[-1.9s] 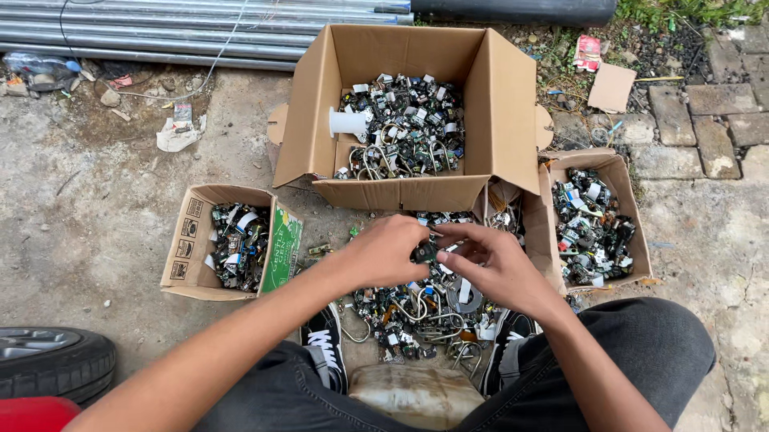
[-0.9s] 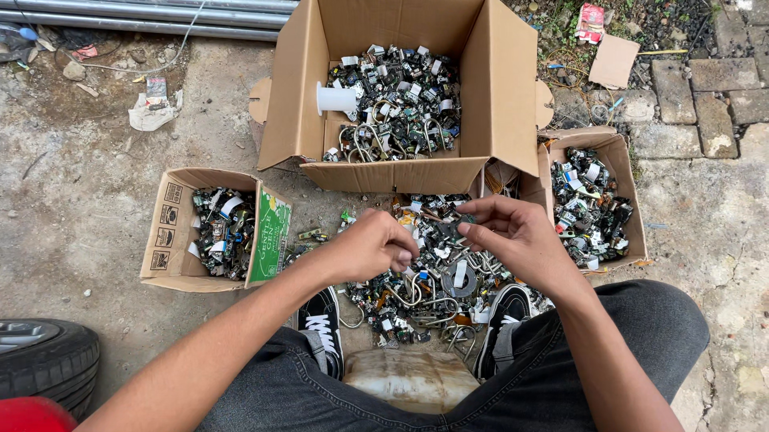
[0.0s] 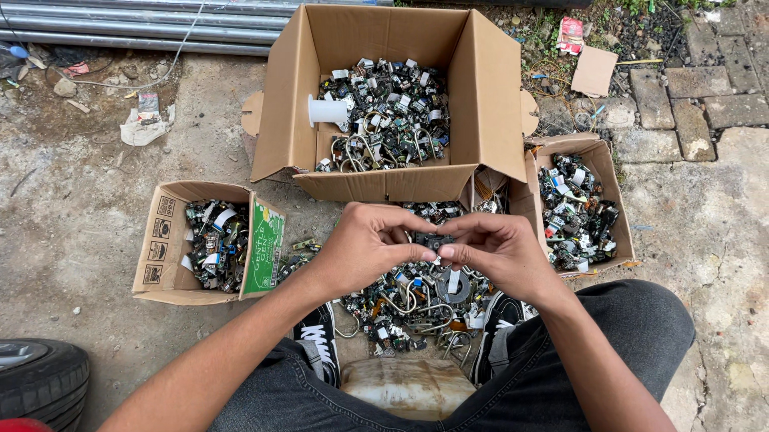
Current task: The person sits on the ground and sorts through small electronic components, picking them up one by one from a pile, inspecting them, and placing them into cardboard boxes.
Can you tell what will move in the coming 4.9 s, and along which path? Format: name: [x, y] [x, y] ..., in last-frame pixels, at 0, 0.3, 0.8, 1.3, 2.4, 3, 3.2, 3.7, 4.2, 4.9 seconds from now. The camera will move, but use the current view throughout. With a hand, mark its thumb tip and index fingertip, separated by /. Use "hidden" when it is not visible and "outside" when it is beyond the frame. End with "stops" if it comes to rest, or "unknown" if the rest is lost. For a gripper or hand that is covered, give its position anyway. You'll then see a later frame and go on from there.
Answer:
small dark green circuit module: [437, 244] [438, 245] [427, 245] [431, 242] [428, 242] [442, 231] [442, 231] [443, 229] [435, 228] [444, 241]
left hand: [432, 254]/[435, 229] [425, 235]/[439, 232] [420, 234]/[437, 233] [411, 228]/[430, 228] [412, 230]/[430, 231] [432, 244]/[444, 222] [434, 236]/[440, 216] [437, 241]/[443, 213] [427, 230]/[433, 209] [433, 235]/[441, 214]
right hand: [442, 253]/[439, 230] [449, 230]/[439, 227] [434, 252]/[431, 231] [439, 263]/[434, 227] [435, 267]/[429, 229] [441, 254]/[448, 217] [435, 258]/[447, 216] [445, 249]/[456, 210] [442, 254]/[449, 218] [438, 258]/[447, 221]

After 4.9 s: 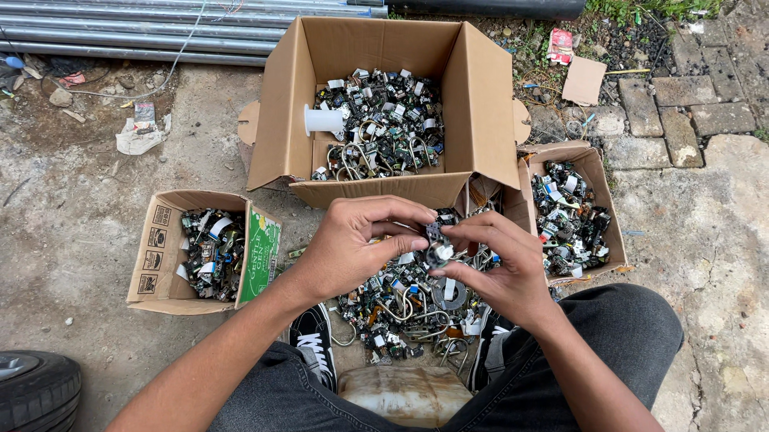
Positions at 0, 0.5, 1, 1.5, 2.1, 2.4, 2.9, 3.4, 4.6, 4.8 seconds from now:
small dark green circuit module: [437, 246] [445, 237] [436, 250] [436, 248] [431, 252] [432, 251] [434, 257] [437, 262] [437, 258] [432, 252]
left hand: [426, 240]/[434, 220] [423, 234]/[431, 227] [424, 226]/[435, 210] [442, 280]/[448, 207] [436, 282]/[447, 225] [440, 269]/[449, 226] [432, 277]/[452, 241] [432, 281]/[454, 249] [434, 279]/[455, 240] [434, 274]/[447, 232]
right hand: [432, 263]/[441, 226] [443, 257]/[459, 200] [432, 266]/[444, 239] [433, 269]/[450, 245] [439, 253]/[443, 250] [438, 262]/[437, 244] [449, 245]/[437, 250] [441, 259]/[436, 253] [454, 239]/[438, 249] [442, 260]/[438, 247]

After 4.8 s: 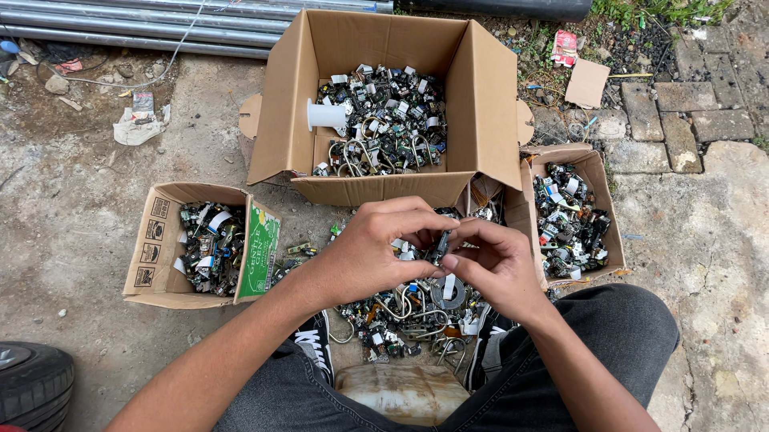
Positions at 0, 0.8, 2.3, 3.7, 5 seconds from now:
small dark green circuit module: [439, 248] [475, 235] [449, 249] [446, 254] [443, 245]
left hand: [441, 271]/[456, 229] [457, 269]/[457, 253] [437, 233]/[447, 226] [446, 234]/[454, 222] [448, 258]/[461, 231]
right hand: [447, 257]/[444, 244] [496, 229]/[481, 216] [456, 280]/[458, 246] [439, 271]/[451, 239] [432, 267]/[446, 247]

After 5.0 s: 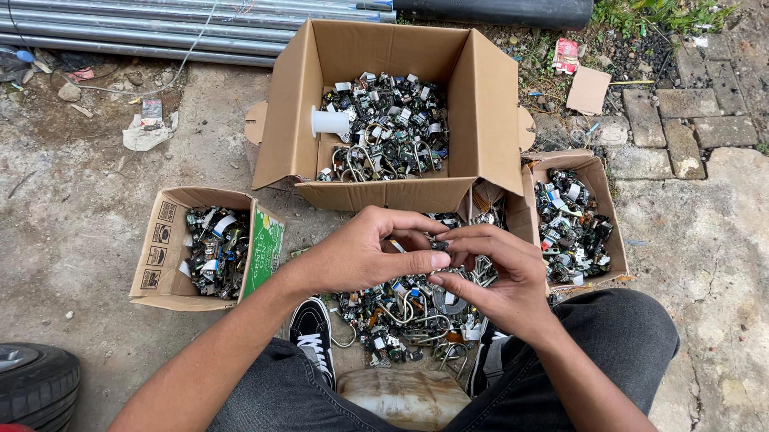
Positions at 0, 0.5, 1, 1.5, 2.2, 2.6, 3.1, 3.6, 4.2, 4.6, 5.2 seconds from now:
small dark green circuit module: [441, 248] [445, 245] [434, 244] [424, 214] [409, 145] [398, 159] [401, 167] hidden hidden hidden hidden
left hand: [445, 262]/[459, 235] [442, 252]/[462, 219] [432, 262]/[449, 215] [415, 229]/[435, 187] [416, 194]/[412, 178] [414, 219]/[404, 210] [408, 211]/[397, 205] [401, 212]/[398, 205] [407, 266]/[402, 254] [386, 271]/[379, 262] [312, 260]/[318, 257]
right hand: [430, 270]/[444, 250] [441, 265]/[448, 237] [454, 254]/[448, 228] [418, 234]/[434, 206] [399, 151]/[403, 139] [401, 166]/[398, 154] [408, 176]/[405, 168] [409, 185]/[414, 181] [444, 268]/[443, 264] [432, 270]/[430, 269] [385, 259]/[385, 256]

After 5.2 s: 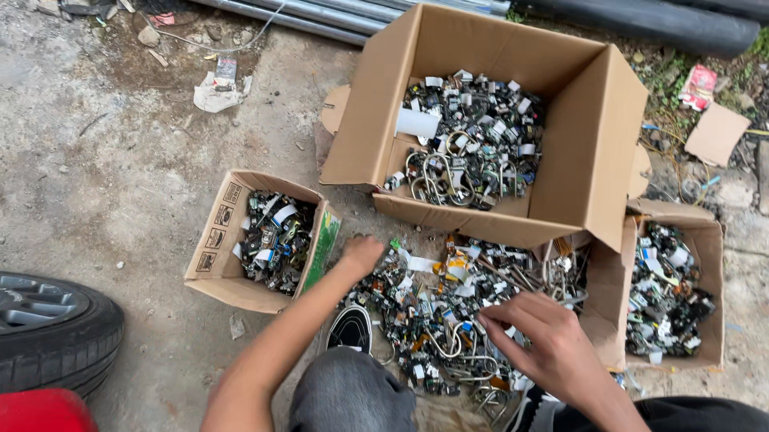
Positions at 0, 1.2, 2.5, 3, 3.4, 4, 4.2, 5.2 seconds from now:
small black and grey module with yellow strip: hidden [590, 374] outside outside outside outside outside outside
left hand: [365, 264]/[370, 262] [583, 405]/[577, 357] outside outside outside outside outside outside
right hand: [483, 325]/[482, 321] [613, 404]/[623, 386] outside outside/[709, 408] outside outside/[711, 422] outside/[725, 426] outside/[712, 391]

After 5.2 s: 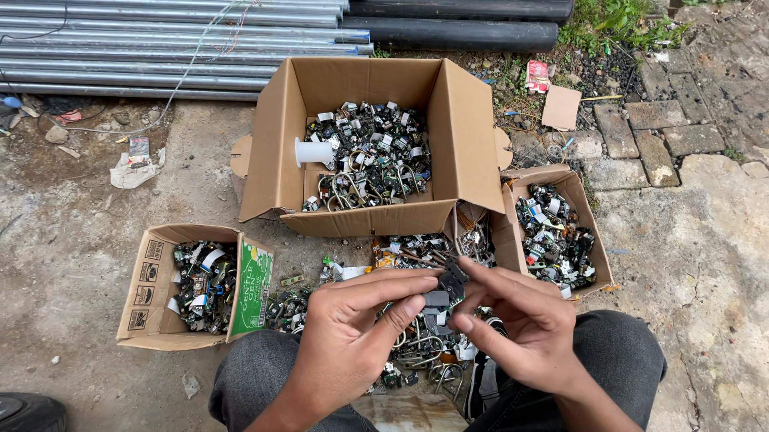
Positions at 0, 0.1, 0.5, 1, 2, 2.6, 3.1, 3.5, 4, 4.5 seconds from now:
small black and grey module with yellow strip: [446, 289] [447, 288] [453, 284] [441, 290] [407, 256] [471, 259] [601, 236] [571, 242] [571, 246] hidden
left hand: [422, 299]/[439, 285] [425, 301]/[439, 289] [436, 300]/[444, 271] [427, 282]/[436, 263] [402, 274]/[401, 248] [462, 271]/[463, 245] [567, 284]/[569, 280] [567, 305]/[569, 304] [550, 310]/[552, 310] [534, 294]/[535, 291]
right hand: [454, 318]/[462, 258] [452, 315]/[468, 252] [461, 297]/[467, 275] [424, 318]/[441, 263] [413, 265]/[409, 237] [470, 270]/[469, 242] [589, 237]/[595, 223] [560, 242]/[570, 234] [564, 246]/[571, 238] [559, 214]/[558, 215]

